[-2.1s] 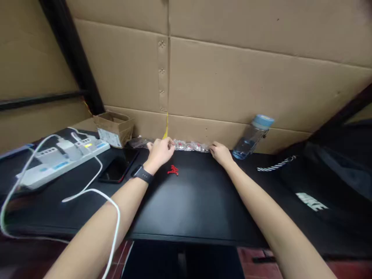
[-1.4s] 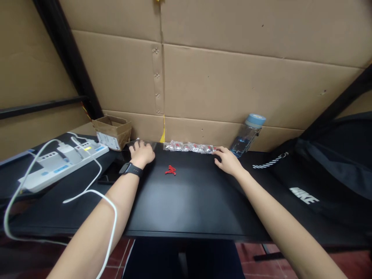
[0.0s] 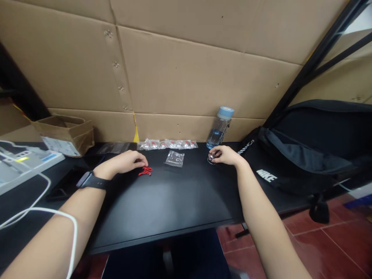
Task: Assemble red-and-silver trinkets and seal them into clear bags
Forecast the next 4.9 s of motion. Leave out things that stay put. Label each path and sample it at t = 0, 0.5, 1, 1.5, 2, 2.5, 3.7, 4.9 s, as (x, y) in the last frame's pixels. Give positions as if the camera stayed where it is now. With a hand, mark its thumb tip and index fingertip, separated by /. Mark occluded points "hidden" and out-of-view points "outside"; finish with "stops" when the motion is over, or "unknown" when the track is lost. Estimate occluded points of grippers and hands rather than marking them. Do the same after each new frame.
silver disc: (211, 158) (197, 154) (176, 154) (174, 156) (173, 157) (171, 155) (170, 156) (169, 158)
small red loop: (146, 168) (151, 167) (159, 162) (169, 156) (173, 157) stops
left hand: (147, 166)/(147, 168) (148, 168)/(145, 168) (172, 155)/(173, 155) (171, 156)/(173, 152) (171, 156)/(172, 157) (169, 156)/(170, 157) (169, 157)/(170, 159) (168, 157)/(168, 159)
right hand: (214, 161)/(210, 155) (199, 161)/(194, 151) (177, 161)/(176, 147) (177, 164)/(175, 149) (175, 165)/(174, 150) (171, 166)/(176, 156) (170, 163)/(174, 158) (172, 160)/(169, 158)

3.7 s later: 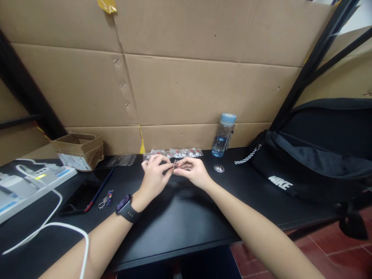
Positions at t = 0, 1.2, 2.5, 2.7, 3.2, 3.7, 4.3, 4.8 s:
silver disc: (175, 165) (174, 167) (179, 173) (198, 164) (201, 167) (201, 167) hidden hidden
silver disc: hidden hidden hidden hidden hidden (218, 168) (190, 161) (179, 169)
small red loop: (176, 166) (176, 168) (181, 171) (195, 164) (200, 166) (200, 166) hidden hidden
small red loop: hidden hidden hidden hidden (159, 181) (167, 168) (176, 168) (178, 168)
left hand: (174, 167)/(175, 168) (172, 167)/(172, 169) (176, 173)/(179, 171) (161, 168)/(163, 167) (160, 179)/(157, 181) (167, 170)/(167, 167) (176, 168)/(175, 169) (177, 167)/(177, 169)
right hand: (175, 173)/(178, 167) (176, 170)/(174, 168) (186, 171)/(185, 172) (198, 162)/(198, 163) (208, 165)/(207, 163) (217, 171)/(216, 164) (194, 167)/(191, 154) (183, 173)/(181, 158)

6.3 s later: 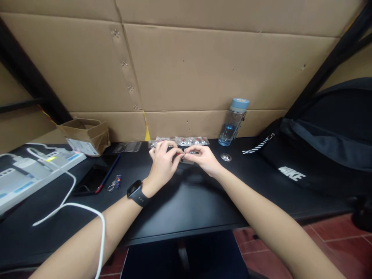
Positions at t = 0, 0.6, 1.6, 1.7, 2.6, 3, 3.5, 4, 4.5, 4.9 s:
silver disc: hidden hidden hidden hidden hidden (192, 152) (185, 153) (184, 155) (185, 156) (193, 148)
silver disc: (183, 157) (184, 159) (186, 171) (186, 171) (181, 160) (179, 157) (181, 154) (181, 153) (182, 155) hidden
small red loop: hidden hidden hidden hidden (195, 148) (193, 145) (188, 150) (186, 156) (187, 155) (195, 149)
small red loop: (183, 157) (183, 160) (189, 165) (189, 164) (180, 154) (179, 152) (177, 151) (178, 151) (178, 152) hidden
left hand: (181, 155)/(181, 156) (181, 153)/(181, 156) (187, 167)/(188, 166) (187, 166)/(187, 167) (182, 155)/(182, 155) (181, 153)/(181, 153) (179, 152)/(180, 152) (179, 151)/(178, 152) (180, 152)/(179, 153) (177, 157)/(182, 151)
right hand: (186, 157)/(186, 154) (188, 160)/(187, 163) (192, 163)/(192, 166) (193, 161)/(191, 163) (195, 150)/(195, 150) (193, 148)/(194, 147) (186, 153)/(188, 153) (183, 159)/(181, 145) (184, 158)/(180, 144) (188, 155)/(186, 140)

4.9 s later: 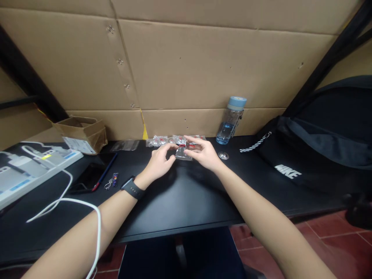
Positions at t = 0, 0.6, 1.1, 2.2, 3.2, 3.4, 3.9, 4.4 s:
silver disc: (189, 146) (197, 153) (196, 159) (187, 161) hidden hidden hidden hidden
small red loop: (192, 146) (200, 151) (197, 157) (192, 159) hidden hidden hidden hidden
left hand: (174, 155)/(179, 149) (183, 171)/(187, 165) (187, 175)/(192, 168) (187, 175)/(192, 167) (184, 172)/(189, 169) (177, 165)/(188, 156) (177, 159)/(177, 161) (177, 159)/(177, 159)
right hand: (185, 153)/(183, 137) (197, 159)/(197, 152) (197, 166)/(197, 160) (193, 162)/(189, 161) (189, 159)/(190, 153) (196, 158)/(192, 153) (191, 158)/(191, 160) (188, 158)/(186, 153)

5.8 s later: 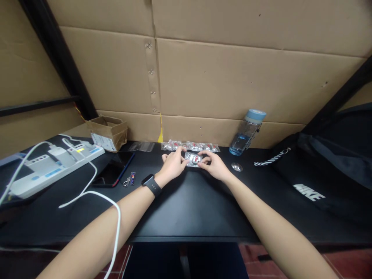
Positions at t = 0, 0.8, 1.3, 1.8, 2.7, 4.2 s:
clear plastic bag: (192, 159) (193, 144) hidden hidden hidden hidden
left hand: (187, 161)/(187, 152) (171, 155)/(171, 148) (166, 155)/(163, 152) (161, 156)/(156, 150) (163, 148)/(163, 136) (160, 158)/(170, 156)
right hand: (198, 164)/(198, 156) (193, 147)/(194, 140) (188, 145)/(188, 141) (192, 151)/(191, 146) (223, 150)/(222, 145) (223, 156)/(222, 151)

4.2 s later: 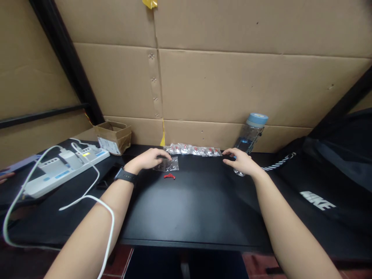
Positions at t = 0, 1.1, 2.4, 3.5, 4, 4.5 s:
silver disc: hidden (237, 169) (205, 163) (199, 163) (198, 165) (196, 165)
small red loop: (171, 176) (171, 176) (190, 164) (195, 165) stops
clear plastic bag: (169, 164) (156, 168) (155, 161) stops
left hand: (161, 162)/(171, 159) (155, 159)/(160, 154) (188, 163)/(190, 162) (197, 165)/(196, 165) stops
right hand: (225, 160)/(223, 155) (237, 173)/(234, 166) (208, 172)/(203, 160) (201, 171)/(199, 157) (199, 173)/(197, 158) (198, 171)/(199, 160)

